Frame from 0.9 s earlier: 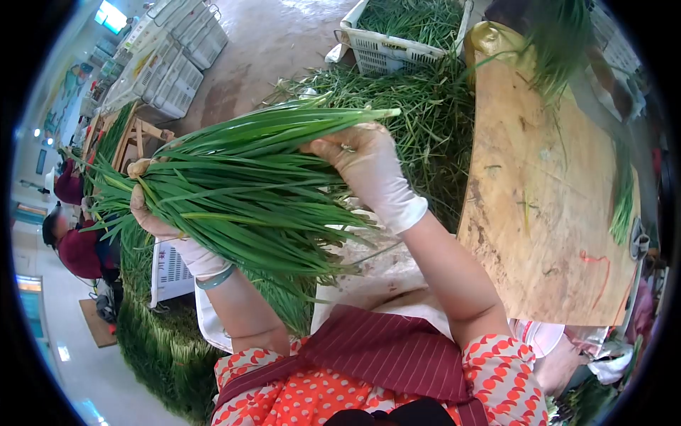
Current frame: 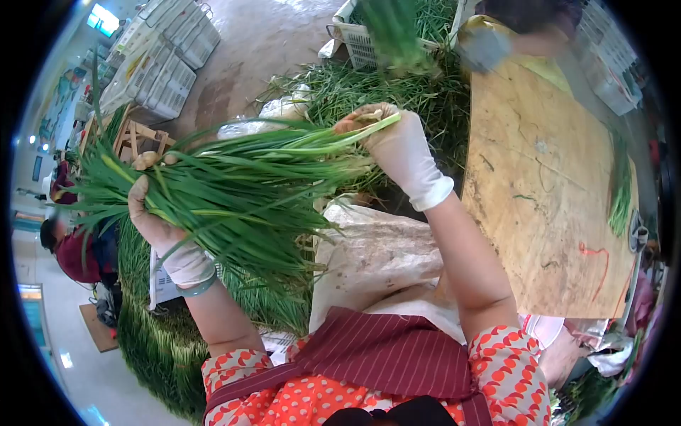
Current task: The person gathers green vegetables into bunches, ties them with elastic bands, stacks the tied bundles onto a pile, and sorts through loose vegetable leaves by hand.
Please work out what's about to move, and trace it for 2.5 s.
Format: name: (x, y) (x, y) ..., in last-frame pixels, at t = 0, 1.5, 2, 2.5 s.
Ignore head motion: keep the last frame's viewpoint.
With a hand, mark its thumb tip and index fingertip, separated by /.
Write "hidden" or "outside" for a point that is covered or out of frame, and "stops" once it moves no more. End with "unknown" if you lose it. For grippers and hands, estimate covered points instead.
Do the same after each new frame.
single green chive leaf: hidden (397, 233) (481, 127) hidden
left hand: (142, 185)/(144, 164) (130, 219)/(123, 201) (137, 209)/(133, 192) (137, 218)/(131, 202)
right hand: (342, 131)/(344, 127) (454, 198)/(432, 216) (252, 126)/(271, 117) (514, 74)/(505, 68)

